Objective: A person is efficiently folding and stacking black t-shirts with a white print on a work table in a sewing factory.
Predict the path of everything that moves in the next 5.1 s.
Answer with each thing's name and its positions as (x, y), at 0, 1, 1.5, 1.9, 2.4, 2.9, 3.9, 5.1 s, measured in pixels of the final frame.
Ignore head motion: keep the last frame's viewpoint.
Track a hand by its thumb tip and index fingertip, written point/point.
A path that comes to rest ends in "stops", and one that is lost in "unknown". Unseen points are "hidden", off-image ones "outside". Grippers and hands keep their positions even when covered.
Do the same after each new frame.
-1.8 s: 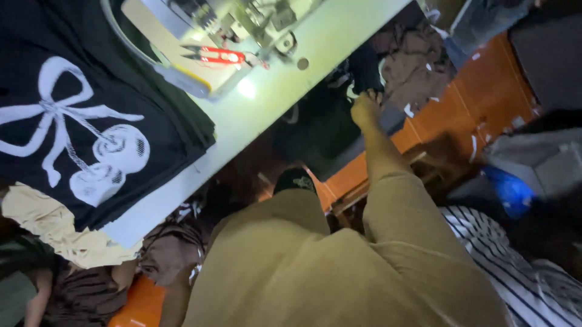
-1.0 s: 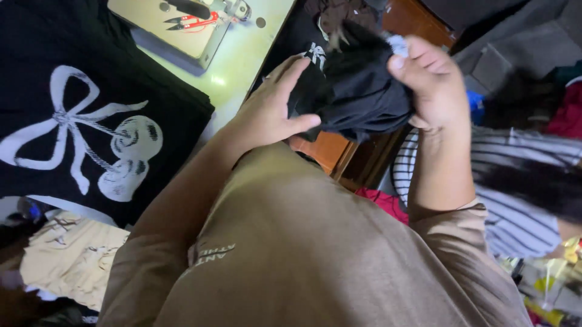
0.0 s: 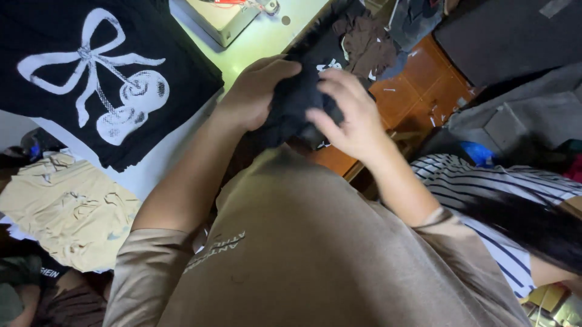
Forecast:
black t-shirt with white bow and cherry print: (296, 104) (298, 99) (279, 106) (286, 118) (292, 113) (304, 119) (286, 109) (76, 68)
left hand: (298, 66)/(297, 73) (291, 96)/(292, 53) (249, 64)/(253, 75) (266, 73)/(264, 84) (302, 74)/(304, 72) (314, 84)/(302, 75) (161, 172)/(170, 172) (73, 164)/(74, 145)
right hand: (308, 112)/(318, 88) (282, 55)/(278, 49) (302, 79)/(297, 77) (302, 68)/(294, 70) (316, 66)/(305, 62) (313, 83)/(313, 70) (355, 135)/(347, 125) (193, 58)/(170, 52)

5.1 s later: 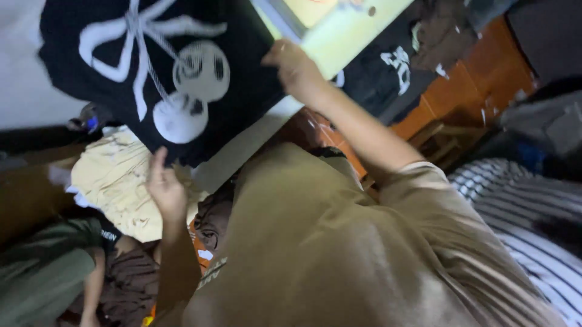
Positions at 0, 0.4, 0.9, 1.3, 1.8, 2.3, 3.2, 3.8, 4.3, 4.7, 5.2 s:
black t-shirt with white bow and cherry print: (155, 64) (176, 57) stops
black t-shirt with white bow and cherry print: (387, 73) (387, 73) (391, 67) (454, 87) (471, 108) (361, 136) (395, 135) (393, 129) (365, 163) (304, 162) (135, 65)
left hand: (161, 170)/(161, 151) (227, 182)/(207, 164) (273, 187)/(266, 176) (360, 120)/(360, 109) (439, 121)/(435, 129) (395, 105)/(395, 128) (391, 143)/(394, 95) (399, 117)/(403, 122) (302, 185)/(302, 186) (192, 205)/(205, 174) (83, 190)/(56, 166)
right hand: (288, 69)/(266, 63) (356, 99)/(359, 83) (402, 93)/(401, 94) (477, 77)/(471, 83) (539, 115)/(522, 108) (382, 134)/(386, 115) (417, 121)/(418, 120) (453, 155)/(450, 149) (437, 190)/(424, 181) (419, 142)/(386, 123) (309, 44)/(293, 40)

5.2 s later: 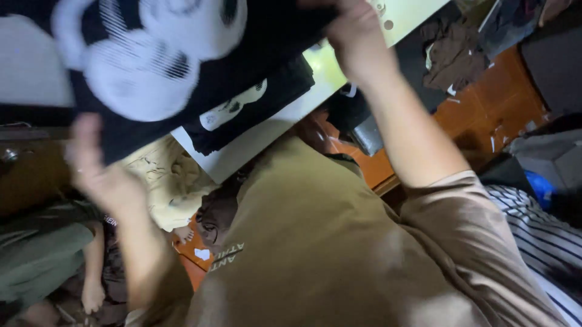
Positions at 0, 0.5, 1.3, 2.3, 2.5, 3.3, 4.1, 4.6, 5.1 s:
black t-shirt with white bow and cherry print: (173, 45) (205, 28) stops
black t-shirt with white bow and cherry print: (347, 102) (347, 102) (387, 105) (348, 135) (355, 127) (407, 132) (370, 145) (377, 157) (348, 175)
left hand: (110, 147)/(92, 120) (238, 176)/(219, 159) (313, 140)/(314, 128) (426, 116)/(404, 132) (362, 113)/(359, 107) (392, 81)/(379, 88) (375, 113)/(375, 112) (345, 90)/(342, 91) (280, 153)/(279, 153)
right hand: (337, 39)/(323, 33) (357, 112)/(361, 98) (425, 100)/(430, 85) (393, 137)/(403, 109) (418, 122)/(413, 110) (491, 133)/(482, 147) (430, 160)/(424, 163) (465, 208)/(467, 195) (392, 219)/(389, 223)

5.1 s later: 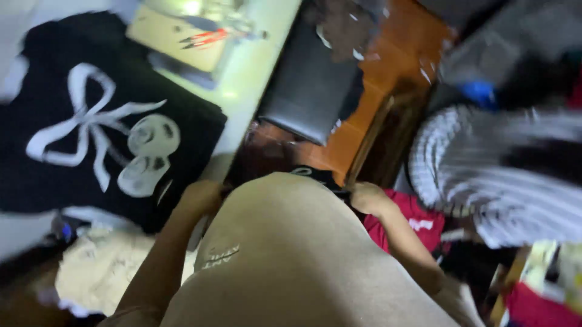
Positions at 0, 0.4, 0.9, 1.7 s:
black t-shirt with white bow and cherry print: (300, 179) (189, 192) (24, 165) (153, 125)
left hand: (222, 198)/(223, 198) (54, 272)/(58, 235) (3, 300)/outside (277, 161)/(276, 152)
right hand: (357, 197)/(356, 201) (273, 123)/(257, 118) unknown

